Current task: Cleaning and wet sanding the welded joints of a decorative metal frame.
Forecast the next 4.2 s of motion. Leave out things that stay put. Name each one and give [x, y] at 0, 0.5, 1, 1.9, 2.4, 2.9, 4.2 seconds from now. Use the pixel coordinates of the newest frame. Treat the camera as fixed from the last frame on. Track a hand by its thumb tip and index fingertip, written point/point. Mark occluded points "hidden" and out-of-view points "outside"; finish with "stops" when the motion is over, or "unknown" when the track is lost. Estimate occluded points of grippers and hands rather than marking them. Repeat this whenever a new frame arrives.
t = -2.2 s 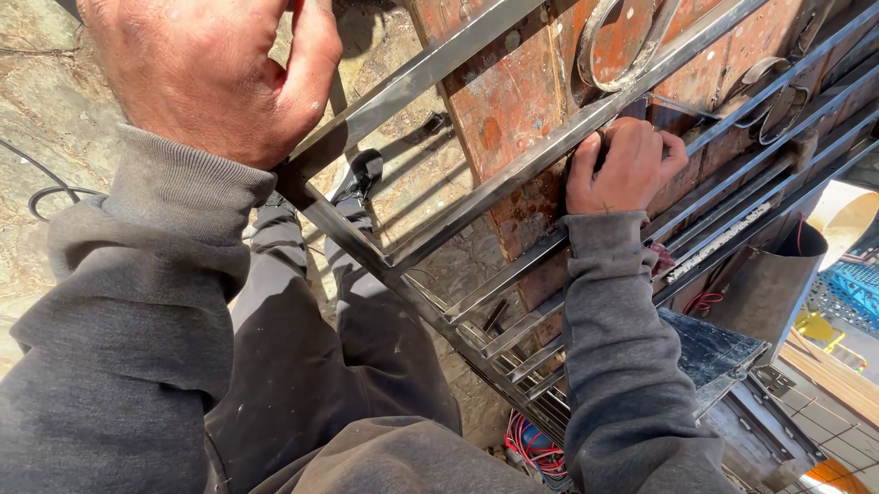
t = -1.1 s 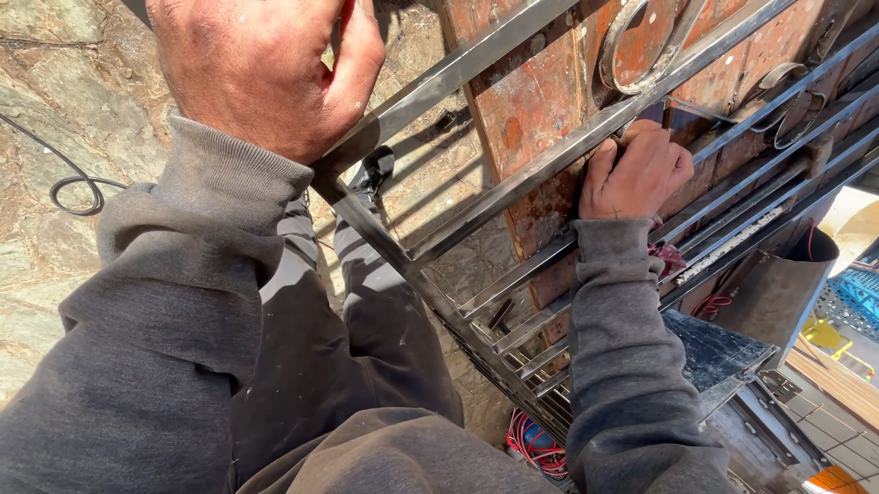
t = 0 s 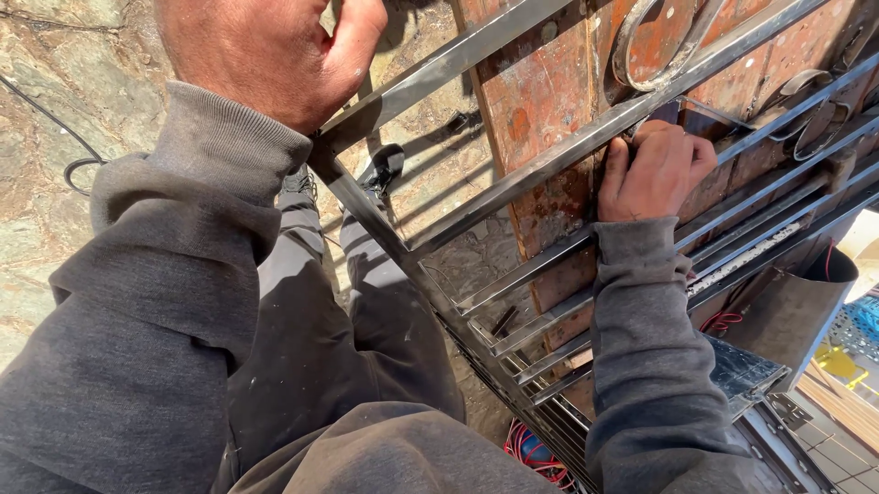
small piece of dark sandpaper: [630, 136] [625, 145] [598, 158] [613, 149] [605, 153] [608, 149] hidden
left hand: outside/[326, 22] outside/[306, 16] [317, 24]/[300, 34] [249, 128]/[243, 126] [260, 131]/[257, 127] [253, 138]/[252, 130] [565, 173]/[587, 170]
right hand: [619, 140]/[638, 143] [599, 156]/[627, 163] [576, 176]/[600, 167] [603, 157]/[622, 170] [591, 171]/[612, 167] [603, 150]/[619, 149] [566, 227]/[651, 216]

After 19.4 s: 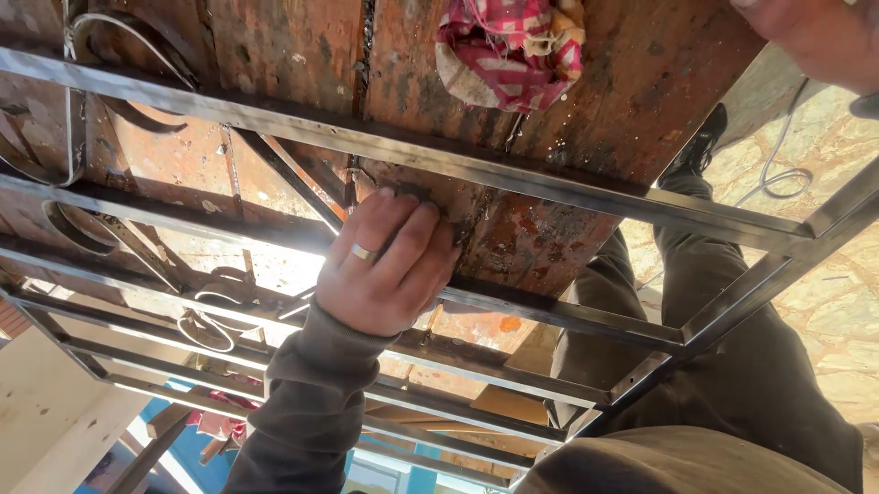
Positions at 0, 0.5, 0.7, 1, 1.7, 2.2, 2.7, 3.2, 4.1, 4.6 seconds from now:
small piece of dark sandpaper: hidden hidden [403, 213] [346, 228] hidden hidden hidden hidden hidden hidden
left hand: [430, 224]/[428, 209] [426, 215]/[422, 192] [407, 221]/[392, 197] [373, 220]/[330, 191] [323, 242]/[254, 237] [337, 233]/[274, 227] [330, 226]/[261, 216] [334, 234]/[263, 222] [331, 193]/[252, 180] [295, 207]/[220, 206]

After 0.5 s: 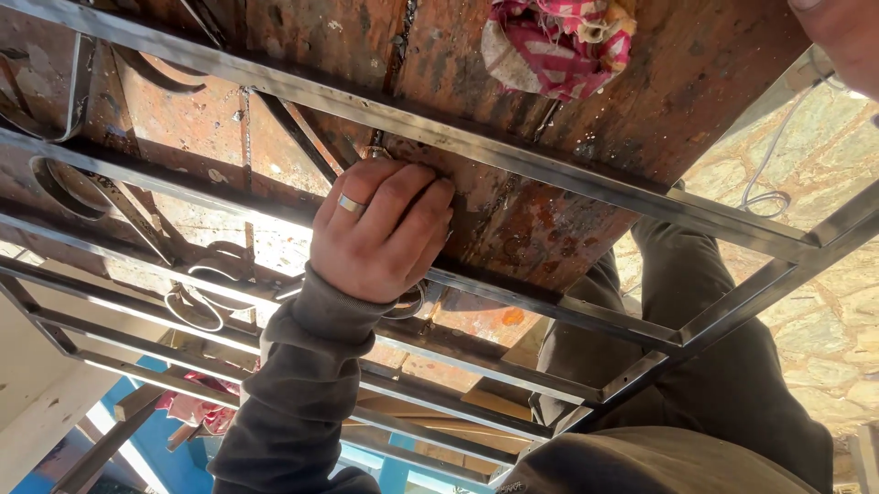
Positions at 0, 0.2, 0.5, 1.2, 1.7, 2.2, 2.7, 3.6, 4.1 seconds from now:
small piece of dark sandpaper: hidden [427, 206] [365, 219] hidden hidden hidden hidden hidden hidden
left hand: [447, 210]/[448, 186] [429, 215]/[419, 189] [392, 213]/[356, 179] [327, 232]/[253, 224] [342, 225]/[273, 214] [336, 216]/[261, 202] [339, 225]/[263, 209] [343, 182]/[258, 164] [303, 194]/[221, 188]

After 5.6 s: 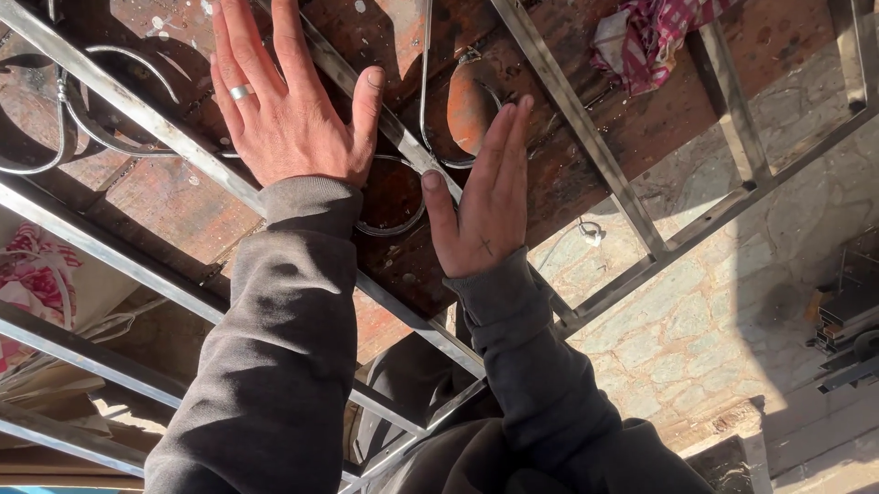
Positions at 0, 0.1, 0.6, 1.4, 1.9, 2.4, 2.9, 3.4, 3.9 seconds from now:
small piece of dark sandpaper: hidden hidden hidden [492, 162] [497, 152] hidden hidden hidden [486, 141]
left hand: [377, 72]/outside [373, 76]/outside [378, 70]/outside [377, 65]/outside [378, 60]/outside [375, 59]/outside [370, 47]/outside [363, 38]/outside [362, 37]/outside
right hand: [433, 181]/[511, 119] [427, 206]/[502, 137] [435, 211]/[504, 143] [498, 165]/[528, 126] [504, 135]/[517, 137] [481, 131]/[507, 150] [461, 164]/[495, 162] [484, 135]/[516, 127] [463, 76]/[505, 75]

